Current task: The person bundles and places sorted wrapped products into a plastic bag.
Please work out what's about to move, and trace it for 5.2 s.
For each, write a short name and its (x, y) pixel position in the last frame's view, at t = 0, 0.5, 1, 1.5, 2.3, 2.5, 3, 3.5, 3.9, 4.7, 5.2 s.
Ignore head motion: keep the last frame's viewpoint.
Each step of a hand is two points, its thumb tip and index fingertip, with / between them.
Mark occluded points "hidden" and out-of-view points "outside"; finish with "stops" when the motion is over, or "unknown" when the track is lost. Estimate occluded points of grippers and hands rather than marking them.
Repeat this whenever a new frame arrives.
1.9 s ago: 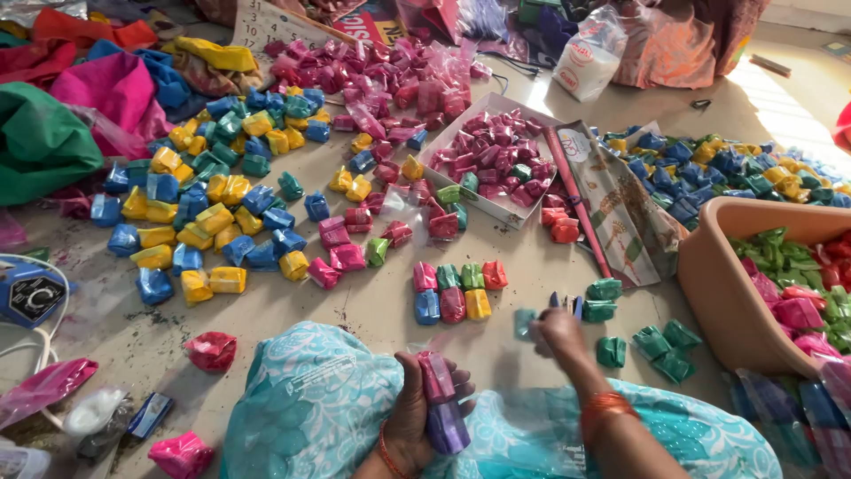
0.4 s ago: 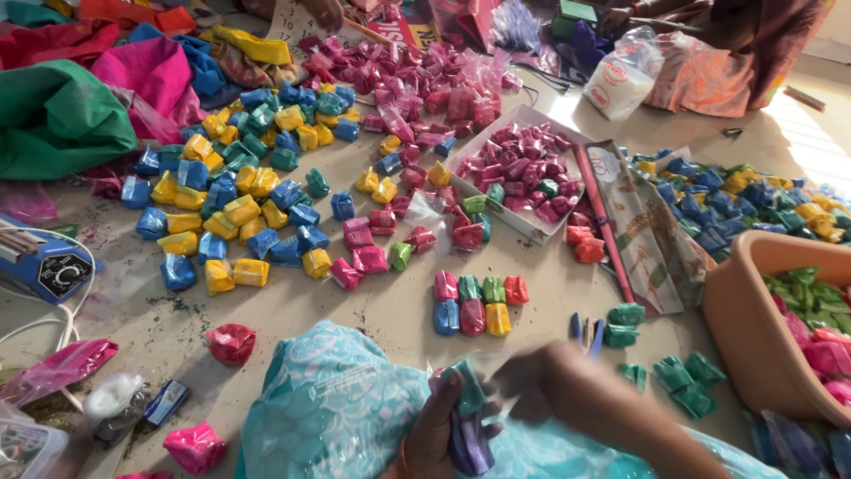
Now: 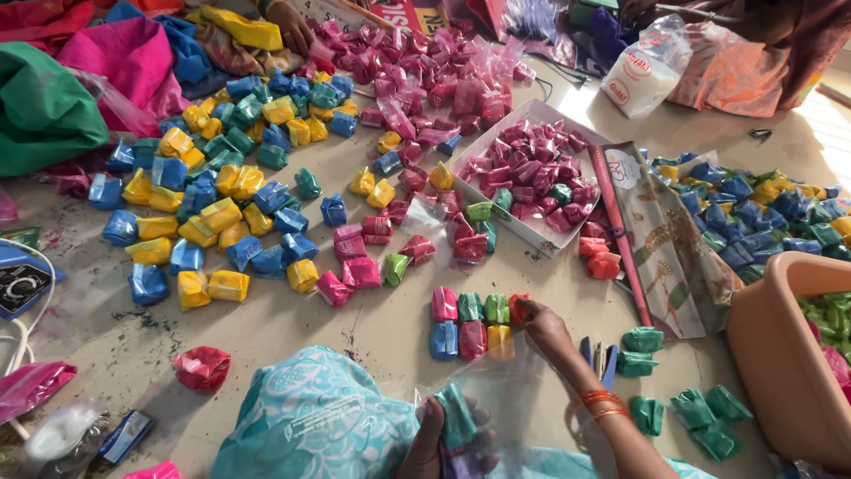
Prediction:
clear plastic bag with packets: (472, 428) (463, 447) (468, 456) (479, 478) (469, 463) (469, 447) (469, 445) (478, 466) outside (473, 424) (472, 438)
teal wrapped packet: (455, 415) (453, 416) (460, 423) (471, 442) (459, 428) (452, 422) (451, 421) (465, 433) (451, 427) (427, 402) (434, 404)
red wrapped packet: (519, 309) (587, 346) (565, 453) outside outside (472, 475) (474, 475) outside outside (471, 462) (474, 471)
yellow wrapped packet: (500, 342) (500, 342) (500, 342) (500, 342) (500, 342) (500, 342) (565, 337) (523, 469) (473, 461) (459, 410) (459, 413)
light green wrapped packet: (497, 309) (497, 309) (497, 309) (497, 309) (497, 309) (497, 309) (497, 309) (497, 309) (497, 309) (494, 309) (533, 400)
left hand: (431, 405)/(464, 404) (427, 409)/(461, 404) (431, 413)/(470, 407) (443, 428)/(479, 424) (428, 414)/(470, 415) (418, 411)/(464, 410) (416, 410)/(460, 403) (432, 420)/(470, 407) (460, 439)/(487, 428) (414, 415)/(468, 398) (424, 411)/(464, 403)
right hand: (526, 319)/(519, 301) (602, 348)/(599, 340) (592, 452)/(596, 433) outside/(505, 472) (595, 359)/(581, 372) (539, 319)/(536, 328) (576, 336)/(575, 340) (559, 455)/(558, 456) (509, 435)/(497, 448) (499, 327)/(491, 304) (545, 375)/(543, 371)

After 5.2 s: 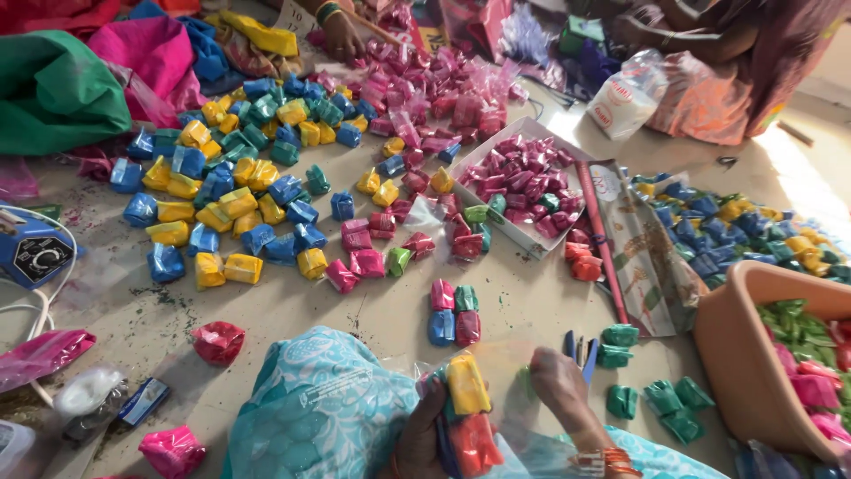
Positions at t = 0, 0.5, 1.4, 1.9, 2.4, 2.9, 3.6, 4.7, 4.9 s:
clear plastic bag with packets: (476, 410) (482, 417) (484, 441) (487, 441) (487, 444) (488, 441) (486, 433) (482, 414) (491, 430)
teal wrapped packet: (441, 379) (446, 383) (453, 410) (457, 410) (461, 412) (458, 406) (445, 393) (436, 380) (451, 390)
red wrapped packet: (475, 443) (477, 446) (474, 471) (475, 473) (472, 477) (474, 477) (468, 467) (462, 449) (469, 464)
yellow wrapped packet: (467, 385) (473, 389) (478, 407) (482, 408) (484, 415) (485, 412) (479, 400) (470, 386) (474, 408)
light green wrapped packet: (527, 386) (569, 427) (507, 462) (508, 466) (503, 476) (503, 473) (505, 463) (496, 442) (505, 465)
dark pink wrapped packet: (468, 327) (468, 327) (468, 327) (468, 327) (468, 327) (468, 327) (468, 327) (591, 400) (500, 402)
left hand: (433, 384)/(468, 379) (440, 384)/(476, 385) (443, 396)/(475, 394) (447, 398)/(482, 397) (452, 400)/(487, 394) (458, 405)/(482, 394) (455, 404)/(477, 389) (442, 386)/(468, 376) (453, 399)/(479, 376)
right hand: (537, 364)/(536, 361) (602, 420)/(606, 386) (513, 454)/(524, 449) (517, 457)/(522, 435) outside/(507, 422) (516, 473)/(524, 437) (550, 391)/(537, 380) (618, 410)/(632, 428) (528, 412)/(549, 415)

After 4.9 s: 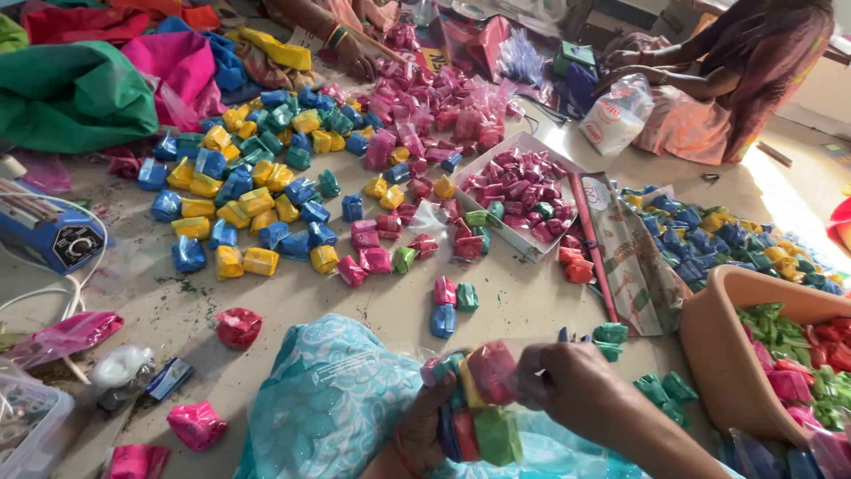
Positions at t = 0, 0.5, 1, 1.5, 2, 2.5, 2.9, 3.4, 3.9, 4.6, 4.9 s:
teal wrapped packet: (448, 369) (444, 373) (445, 373) (447, 374) (427, 370) (432, 364) (434, 363) (441, 374) stops
yellow wrapped packet: (469, 382) (468, 381) (468, 381) (468, 383) (447, 377) (451, 371) (455, 372) (465, 382) (468, 381) (466, 387) (465, 388)
teal wrapped packet: (467, 297) (467, 297) (467, 297) (467, 297) (467, 297) (475, 329) (610, 318) (524, 438) (510, 437) (509, 446) (515, 442)
left hand: (451, 375)/(474, 357) (453, 378)/(478, 362) (455, 379)/(472, 355) (459, 384)/(474, 360) (432, 380)/(448, 365) (442, 372)/(469, 358) (444, 371)/(467, 358) (453, 383)/(474, 363) (456, 382)/(478, 366) stops
right hand: (518, 382)/(536, 386) (512, 366)/(514, 358) (521, 376)/(512, 359) (482, 394)/(505, 357) (557, 253)/(535, 264) (476, 335)/(477, 331) (633, 328)/(638, 313) (542, 421)/(529, 399) (542, 425)/(545, 423) (504, 399)/(506, 384) (504, 386)/(508, 383)

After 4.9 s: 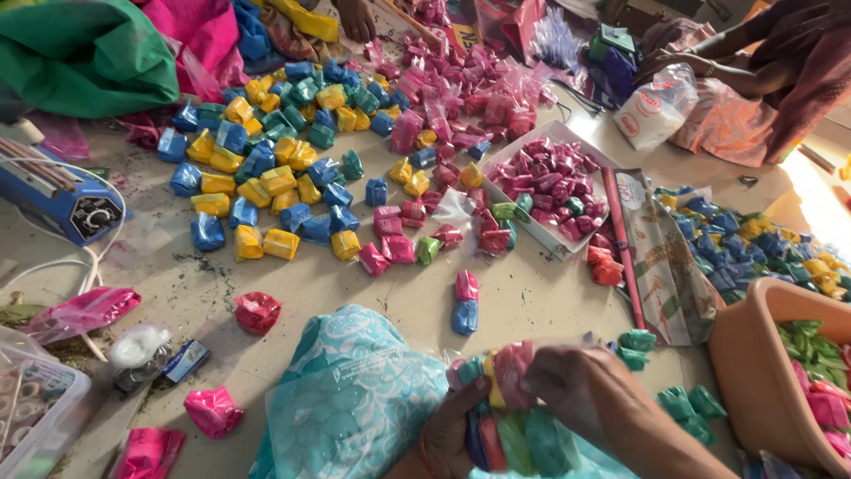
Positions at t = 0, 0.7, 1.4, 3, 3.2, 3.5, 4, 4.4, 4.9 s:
clear plastic bag with packets: (512, 404) (497, 387) (510, 394) hidden hidden (514, 381) (511, 380) (518, 378) (505, 352)
teal wrapped packet: (471, 370) (453, 368) (457, 360) hidden hidden (458, 346) (461, 347) (457, 347) hidden
red wrapped packet: (491, 440) (484, 435) (477, 429) hidden hidden (477, 413) (479, 414) (480, 414) (483, 395)
yellow wrapped packet: (493, 381) (473, 380) (480, 370) hidden hidden (480, 356) (482, 356) (480, 356) (467, 342)
light green wrapped packet: (515, 442) (506, 436) (498, 430) hidden hidden (496, 412) (499, 414) (498, 414) (498, 387)
dark pink wrapped packet: (515, 374) (504, 373) (509, 362) hidden hidden (508, 351) (502, 351) (497, 350) (478, 329)
teal wrapped packet: (551, 443) (528, 414) (532, 427) hidden hidden (520, 414) (523, 411) (525, 410) (517, 374)
bright pink wrapped packet: (467, 286) (462, 284) (595, 393) hidden hidden (556, 413) (560, 410) (563, 401) (540, 353)
blue wrapped packet: (465, 317) (465, 317) (465, 317) (619, 277) (622, 347) (557, 347) (529, 347) (527, 344) (500, 309)
left hand: (484, 380)/(506, 364) (460, 365)/(480, 349) (471, 369)/(493, 357) unknown
right hand: (536, 383)/(540, 380) (456, 290)/(470, 294) (622, 420)/(624, 403) (633, 292)/(636, 278) (645, 353)/(651, 336) (575, 343)/(589, 333) (563, 349)/(567, 338) (608, 324)/(608, 315) (575, 387)/(594, 381)

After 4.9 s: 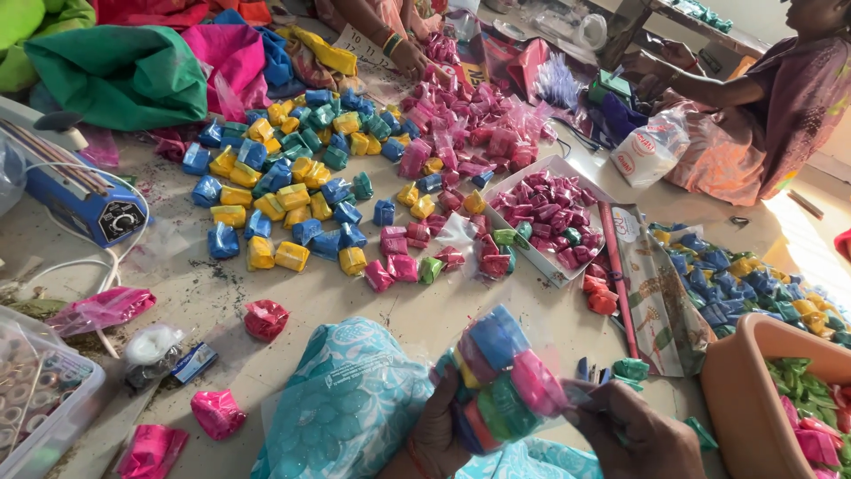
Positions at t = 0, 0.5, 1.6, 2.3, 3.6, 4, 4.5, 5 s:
clear plastic bag with packets: (503, 381) (538, 392) (529, 409) (531, 414) (525, 426) (519, 428) (530, 422) (526, 424)
red wrapped packet: (480, 423) (539, 441) hidden hidden hidden hidden hidden hidden
yellow wrapped packet: (465, 369) (503, 387) hidden hidden hidden hidden hidden hidden
light green wrapped packet: (495, 415) (551, 425) hidden hidden hidden hidden hidden hidden
dark pink wrapped packet: (477, 357) (514, 370) hidden hidden hidden hidden hidden hidden
teal wrapped packet: (513, 403) (566, 406) hidden hidden hidden hidden hidden hidden
bright pink wrapped packet: (537, 383) (581, 374) (550, 410) (550, 416) hidden hidden (544, 421) (539, 424)
blue wrapped packet: (499, 337) (531, 342) (510, 396) (513, 403) hidden hidden (524, 416) (521, 420)
left hand: (449, 369)/(486, 356) (491, 387)/(492, 348) (498, 442)/(496, 375) (502, 369)/(512, 379) (519, 426)/(512, 412) (519, 422)/(517, 413) (517, 414)/(510, 412) (520, 422)/(512, 413)
right hand: (571, 418)/(589, 413) (634, 389)/(625, 372) (578, 419)/(575, 413) (576, 424)/(568, 418) (527, 411)/(527, 406) (520, 413)/(519, 405) (553, 412)/(557, 416) (541, 416)/(543, 417)

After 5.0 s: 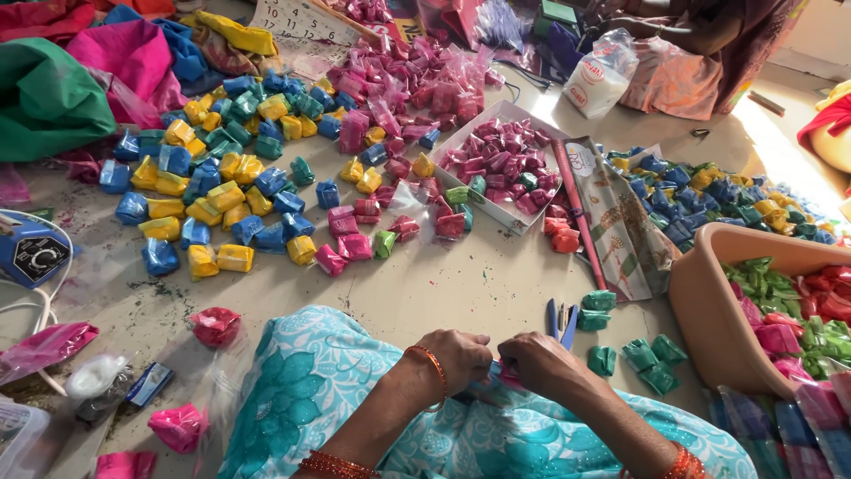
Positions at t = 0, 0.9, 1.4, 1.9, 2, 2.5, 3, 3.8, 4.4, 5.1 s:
blue wrapped packet: (492, 373) hidden hidden (488, 369) (489, 367) (479, 369) (478, 360) stops
left hand: (488, 375)/(479, 368) (488, 370)/(489, 366) (488, 372)/(482, 366) (479, 371)/(473, 358) (482, 375)/(476, 363) (482, 363)/(479, 318) (466, 332)/(476, 323) (473, 332)/(479, 324) (497, 352)/(481, 329) (502, 359)/(487, 339)
right hand: (513, 365)/(515, 365) (495, 370)/(491, 366) (485, 365)/(482, 372) (580, 339)/(561, 336) (582, 344)/(564, 341) (541, 351)/(544, 350) (541, 337)/(540, 340) (553, 343)/(522, 332) (519, 346)/(515, 325) (539, 342)/(524, 325)

